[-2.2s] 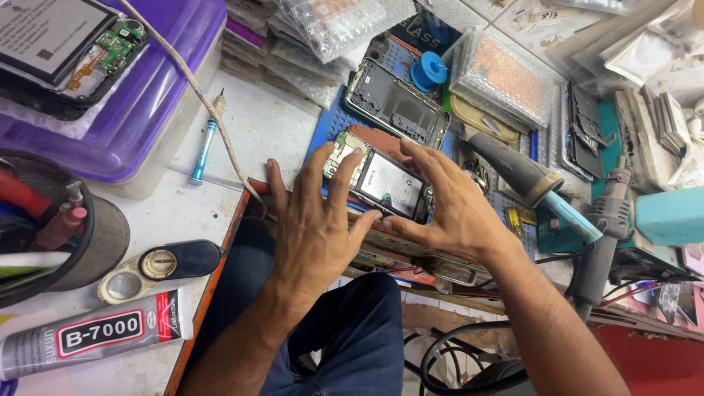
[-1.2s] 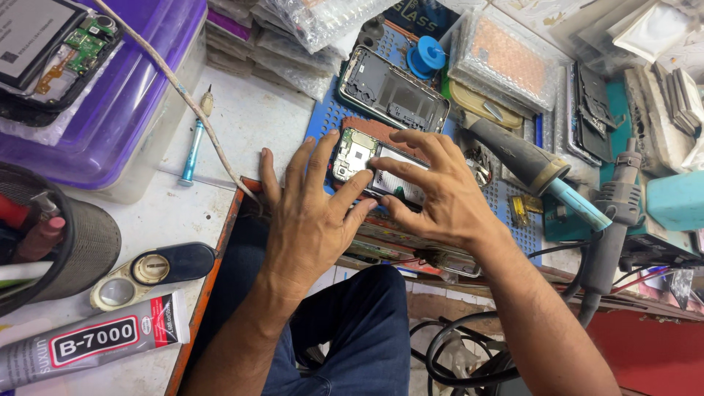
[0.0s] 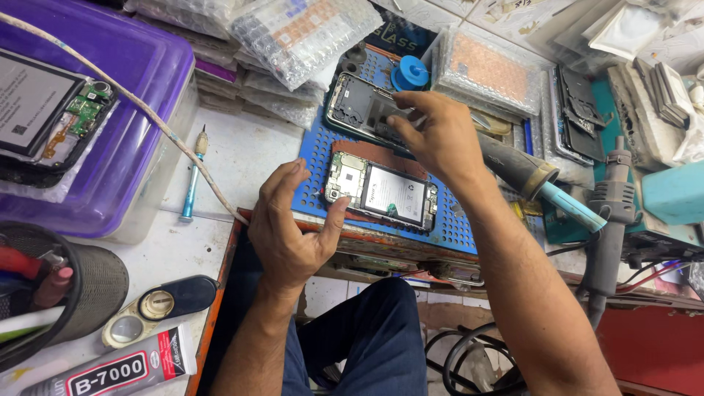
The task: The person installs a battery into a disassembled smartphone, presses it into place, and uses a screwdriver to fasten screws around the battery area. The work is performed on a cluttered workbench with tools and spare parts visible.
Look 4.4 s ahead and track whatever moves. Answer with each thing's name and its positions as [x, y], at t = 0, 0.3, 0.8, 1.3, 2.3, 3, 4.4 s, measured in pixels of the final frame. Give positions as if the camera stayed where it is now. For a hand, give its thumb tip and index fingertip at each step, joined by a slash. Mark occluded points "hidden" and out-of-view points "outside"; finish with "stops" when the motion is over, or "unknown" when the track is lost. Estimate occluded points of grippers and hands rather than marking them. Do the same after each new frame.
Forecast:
black motherboard cover plate: [354, 106] [353, 102] [351, 104] [354, 103] [373, 129] [348, 179] [351, 178]
left hand: [346, 196]/[298, 165] [339, 192]/[299, 168] [336, 191]/[301, 165] [336, 193]/[303, 167] [313, 190]/[309, 163] [322, 200]/[330, 189] [343, 195]/[341, 182]
right hand: [394, 121]/[400, 95] [360, 116]/[356, 78] [371, 110]/[336, 96] [370, 117]/[336, 92] [384, 147]/[350, 114] [377, 192]/[329, 169] [360, 183]/[347, 165]

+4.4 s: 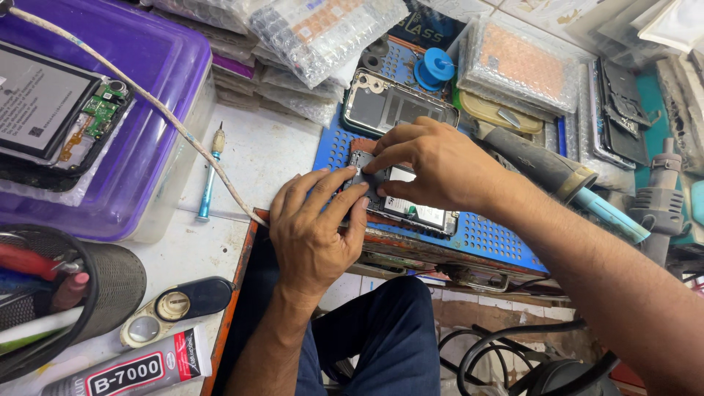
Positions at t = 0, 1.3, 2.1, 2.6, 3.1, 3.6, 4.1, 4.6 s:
blue precision screwdriver: [210, 174] [210, 174] [210, 174] [210, 174] [279, 144] [452, 122] [427, 133] [419, 143]
right hand: [381, 188]/[368, 169] [379, 190]/[359, 148] [373, 196]/[357, 156] [290, 193]/[240, 171] [283, 136]/[272, 124] [428, 132]/[503, 83] [415, 151]/[464, 99] [403, 163]/[447, 121]

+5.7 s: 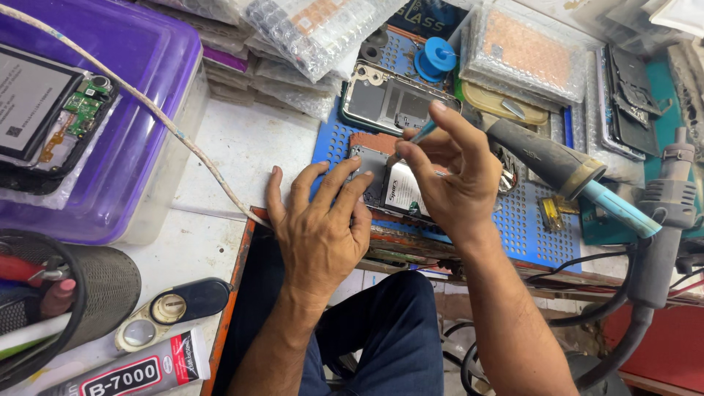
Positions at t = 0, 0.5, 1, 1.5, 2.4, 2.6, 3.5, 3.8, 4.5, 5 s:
blue precision screwdriver: [416, 137] [413, 139] [452, 99] [469, 95] [426, 119] [393, 137] [436, 168] [424, 171] [411, 177] [402, 172]
left hand: [357, 199]/[365, 179] [357, 199]/[365, 181] [358, 193]/[357, 173] [364, 193]/[356, 175] [362, 190]/[350, 163] [367, 191]/[357, 168] [372, 200]/[361, 196] [372, 201]/[361, 197] [376, 222]/[372, 203] [373, 221]/[374, 200]
right hand: [401, 152]/[440, 105] [411, 151]/[448, 107] [444, 105]/[488, 79] [466, 100]/[512, 68] [397, 154]/[405, 150] [370, 179]/[381, 174] [427, 177]/[494, 144] [412, 183]/[466, 152] [399, 190]/[439, 158] [390, 187]/[431, 151]

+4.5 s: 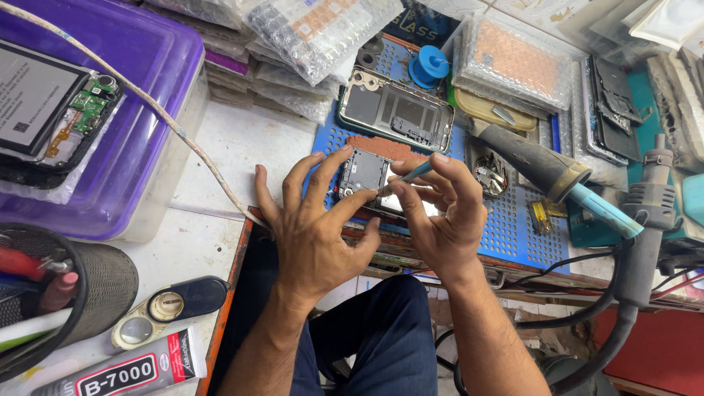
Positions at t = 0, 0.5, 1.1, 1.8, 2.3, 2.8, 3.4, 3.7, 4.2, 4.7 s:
blue precision screwdriver: [409, 176] [401, 172] [401, 169] [405, 168] [401, 173] [452, 150] [444, 156] [406, 179] [407, 162] [408, 145]
left hand: [375, 221]/[371, 202] [371, 220]/[372, 199] [372, 215]/[368, 196] [374, 211]/[348, 161] [373, 211]/[337, 161] [353, 210]/[340, 195] [352, 214]/[346, 196] [351, 214]/[346, 198] [351, 213]/[339, 198] [347, 215]/[342, 203]
right hand: [397, 189]/[437, 158] [388, 186]/[428, 151] [394, 183]/[436, 145] [393, 186]/[430, 145] [395, 193]/[422, 150] [444, 158]/[503, 121] [426, 167]/[458, 129] [380, 220]/[361, 196] [383, 209]/[365, 175] [385, 192]/[368, 162]

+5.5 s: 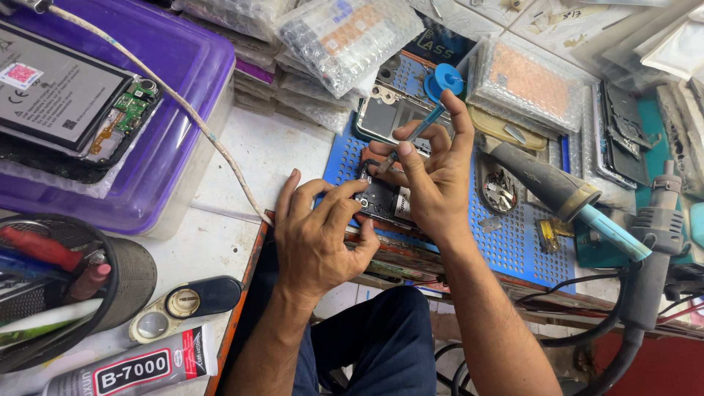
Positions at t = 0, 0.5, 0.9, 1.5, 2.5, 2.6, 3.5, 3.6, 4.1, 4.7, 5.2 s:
blue precision screwdriver: [410, 137] [404, 143] [384, 155] [385, 154] [491, 118] [488, 125] [481, 150] [483, 153] [481, 152] [441, 152] [424, 148]
left hand: [366, 221]/[358, 211] [366, 220]/[358, 210] [366, 220]/[358, 210] [364, 221]/[358, 209] [389, 226]/[379, 181] [407, 234]/[384, 170] [414, 238]/[400, 165] [412, 238]/[400, 164] [400, 231]/[395, 154] [400, 233]/[396, 153] [395, 238]/[389, 157]
right hand: [400, 147]/[447, 94] [396, 152]/[441, 102] [385, 170]/[410, 123] [385, 166]/[416, 121] [486, 124]/[538, 100] [482, 133]/[533, 107] [473, 158]/[524, 132] [478, 160]/[529, 138] [475, 162]/[526, 133] [433, 158]/[427, 148] [413, 160]/[410, 156]

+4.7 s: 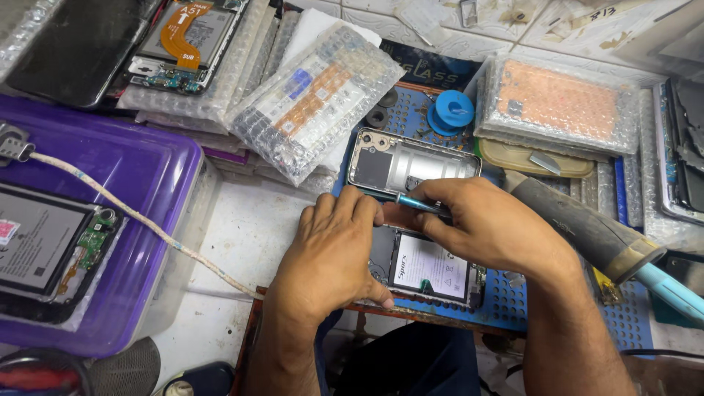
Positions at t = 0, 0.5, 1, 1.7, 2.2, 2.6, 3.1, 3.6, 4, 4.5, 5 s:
blue precision screwdriver: [431, 209] [414, 204] [409, 199] [398, 193] [398, 190] [395, 190] [387, 197] [398, 190] [475, 144] [465, 155] [453, 170]
left hand: [388, 308]/[378, 218] [385, 312]/[374, 219] [385, 313]/[372, 214] [383, 314]/[371, 215] [390, 312]/[375, 225] [392, 309]/[380, 224] [392, 307]/[372, 225] [393, 302]/[368, 228] [393, 299]/[353, 221] [356, 255]/[341, 221] [358, 251]/[343, 219]
right hand: [420, 220]/[417, 204] [399, 222]/[401, 212] [401, 226]/[401, 216] [396, 226]/[394, 214] [397, 227]/[397, 214] [391, 227]/[391, 220] [385, 224]/[395, 214] [385, 225]/[398, 206] [473, 151]/[475, 131] [463, 160]/[505, 129] [429, 206]/[424, 190]

